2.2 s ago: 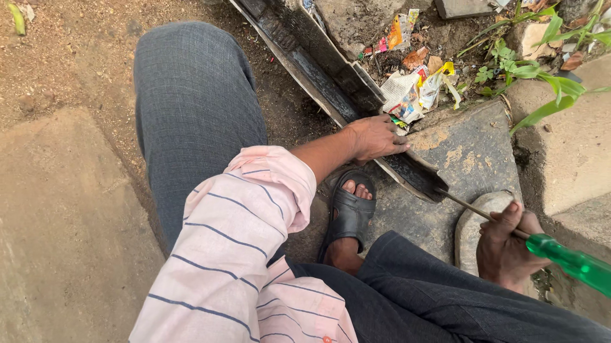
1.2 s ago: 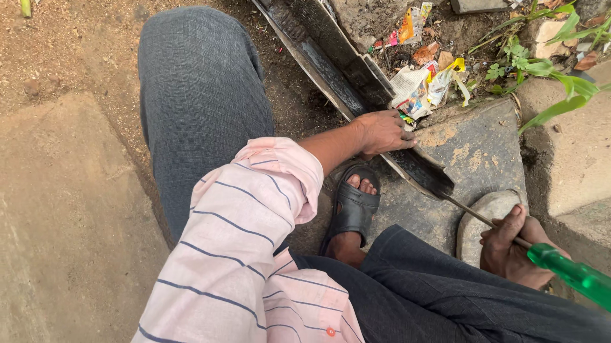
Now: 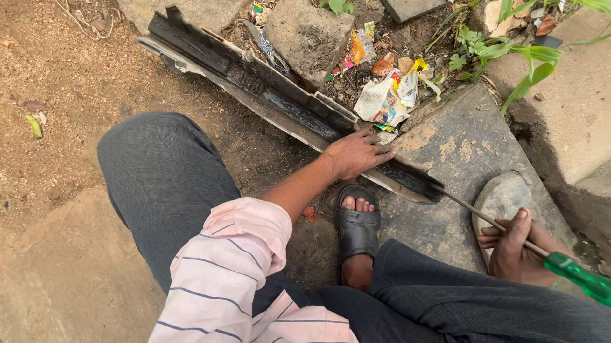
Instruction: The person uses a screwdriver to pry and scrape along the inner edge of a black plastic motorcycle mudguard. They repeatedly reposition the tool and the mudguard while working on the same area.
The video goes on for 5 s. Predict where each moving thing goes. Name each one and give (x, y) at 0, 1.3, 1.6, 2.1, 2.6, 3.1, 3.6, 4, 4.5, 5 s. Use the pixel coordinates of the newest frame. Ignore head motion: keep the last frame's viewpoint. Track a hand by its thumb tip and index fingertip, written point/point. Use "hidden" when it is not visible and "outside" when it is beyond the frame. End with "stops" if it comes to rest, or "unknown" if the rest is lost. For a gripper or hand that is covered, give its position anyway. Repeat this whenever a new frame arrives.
green-handled screwdriver: (539, 252) (508, 253) (512, 245) (496, 249) (485, 245) (515, 255) (479, 231) (511, 252) (466, 247) (441, 233)
left hand: (349, 179)/(392, 153) (366, 169)/(395, 155) (364, 170)/(393, 156) (367, 170)/(395, 155) (365, 169)/(394, 154) (354, 166)/(389, 150) (363, 157)/(399, 141) (355, 169)/(391, 153) (360, 171)/(393, 157) (347, 172)/(387, 154)
right hand: (510, 205)/(488, 216) (461, 220)/(457, 223) (461, 216)/(457, 219) (453, 218)/(450, 221) (463, 213)/(453, 214) (461, 217)/(450, 223) (459, 195)/(449, 206) (463, 217)/(452, 222) (446, 219)/(436, 219) (429, 212)/(422, 217)

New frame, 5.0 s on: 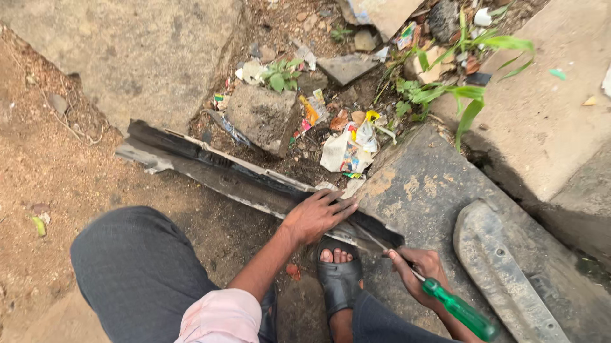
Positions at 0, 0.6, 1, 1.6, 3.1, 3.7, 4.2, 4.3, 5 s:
black plastic mudguard: (256, 186) (289, 171) (279, 181) (274, 188) (312, 188) (314, 185) (312, 188) (308, 186) (311, 190)
green-handled screwdriver: (420, 278) (417, 246) (443, 236) (417, 256) (408, 252) (392, 249) (407, 249) (425, 255) (375, 240)
left hand: (322, 226)/(357, 205) (359, 210)/(324, 200) (355, 222)/(345, 218) (362, 233)/(347, 236) (348, 218)/(349, 224) (354, 221)/(356, 225) stops
right hand: (405, 259)/(401, 264) (422, 241)/(404, 235) (462, 259)/(435, 234) (454, 283)/(432, 256) (439, 281)/(419, 259) (430, 291)/(403, 257) (437, 283)/(416, 259) (448, 286)/(427, 262) (414, 267)/(390, 241)

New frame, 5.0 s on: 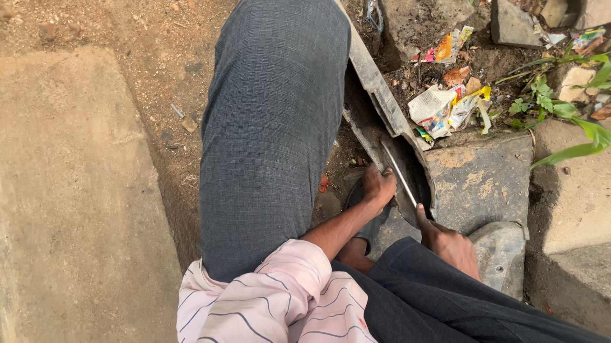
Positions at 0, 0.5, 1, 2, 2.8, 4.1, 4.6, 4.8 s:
black plastic mudguard: (368, 112) (389, 114) (394, 115) (396, 112) (391, 102) (386, 112) (391, 107) (388, 111)
green-handled screwdriver: (414, 202) (422, 181) (440, 189) (445, 209) (439, 218) (436, 201) (423, 180) (430, 192)
left hand: (389, 170)/(382, 171) (395, 172)/(391, 170) (403, 176)/(398, 172) (404, 175)/(397, 165) (405, 179)/(390, 157) (396, 176)/(381, 159) (401, 169)/(377, 149) (399, 168)/(374, 147)
right hand: (436, 244)/(431, 212) (453, 221)/(435, 199) (464, 212)/(450, 193) (454, 236)/(458, 207) (449, 243)/(453, 216) (453, 234)/(455, 210) (437, 213)/(440, 188) (436, 216)/(436, 191)

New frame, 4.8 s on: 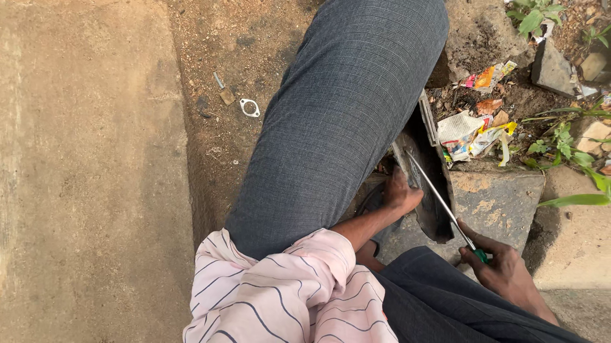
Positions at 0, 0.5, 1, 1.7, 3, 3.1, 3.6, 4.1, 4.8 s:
black plastic mudguard: (420, 131) (422, 132) (432, 126) (424, 101) (420, 81) (428, 77) (424, 93) (415, 94) (415, 89)
green-handled screwdriver: (453, 219) (447, 203) (452, 201) (438, 173) (427, 137) (428, 135) (444, 161) (440, 169) (444, 192)
left hand: (418, 188)/(396, 162) (416, 187)/(398, 162) (420, 185)/(401, 154) (406, 150)/(393, 120) (405, 155)/(394, 122) (408, 153)/(395, 120) (407, 150)/(392, 116) (401, 153)/(387, 117) (402, 150)/(386, 116)
right hand: (456, 243)/(459, 219) (451, 234)/(447, 204) (442, 216)/(438, 192) (448, 201)/(446, 176) (436, 169)/(437, 144) (439, 167)/(441, 141) (450, 184)/(451, 160) (447, 188)/(448, 166) (441, 197)/(443, 175)

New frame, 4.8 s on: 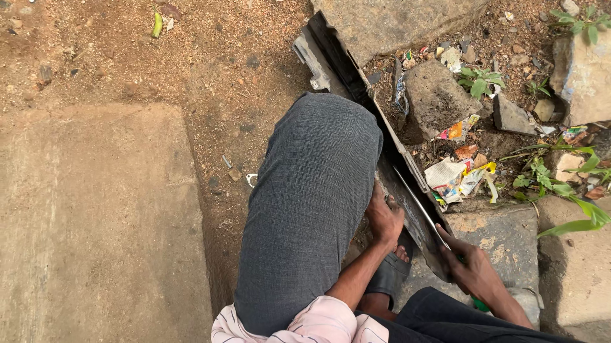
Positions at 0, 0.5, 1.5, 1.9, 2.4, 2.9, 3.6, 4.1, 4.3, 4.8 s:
black plastic mudguard: (389, 152) (379, 154) (372, 141) (374, 140) (373, 135) (379, 135) (388, 136) (356, 118) (356, 118) (436, 101)
green-handled screwdriver: (436, 236) (424, 216) (413, 201) (408, 187) (389, 161) (390, 151) (409, 176) (424, 228) (421, 235) (536, 327)
left hand: (390, 204)/(370, 177) (387, 202)/(369, 177) (390, 200)/(371, 176) (386, 197)/(368, 174) (389, 194)/(379, 176) (392, 200)/(378, 175) (396, 182)/(376, 159) (328, 47)/(310, 57) (324, 58)/(305, 68) (441, 55)/(462, 34)
right hand: (435, 241)/(432, 221) (427, 234)/(421, 210) (429, 219)/(419, 194) (422, 210)/(415, 184) (403, 191)/(400, 166) (396, 166)/(391, 142) (420, 193)/(412, 172) (429, 263)/(429, 232) (429, 274)/(432, 241) (511, 322)/(533, 305)

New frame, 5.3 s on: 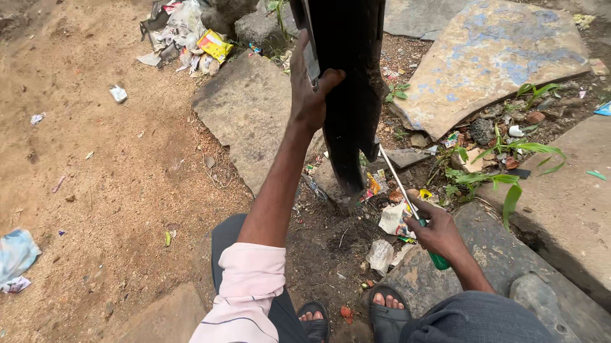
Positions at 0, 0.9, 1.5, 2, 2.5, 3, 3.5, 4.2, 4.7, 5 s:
black plastic mudguard: (346, 67) (454, 66) (504, 79) (510, 84) (283, 56) (306, 170) (326, 179) (321, 173) (328, 173) (318, 168)
green-handled screwdriver: (412, 210) (423, 200) (425, 206) (424, 210) (456, 234) (491, 293) (440, 245) (337, 201) (416, 249) (426, 226)
left hand: (337, 77)/(320, 43) (415, 122)/(423, 52) (452, 140)/(465, 56) (461, 138)/(470, 56) (320, 95)/(315, 81) (286, 159)/(296, 155) (300, 171)/(289, 161) (292, 174)/(306, 173) (300, 148)/(277, 145) (290, 151)/(265, 146)
right hand: (413, 217)/(417, 189) (411, 204)/(418, 179) (414, 204)/(420, 182) (411, 209)/(418, 187) (452, 246)/(464, 223) (501, 318)/(489, 290) (429, 245)/(423, 233) (329, 191)/(318, 179) (389, 228)/(391, 229) (402, 213)/(391, 212)

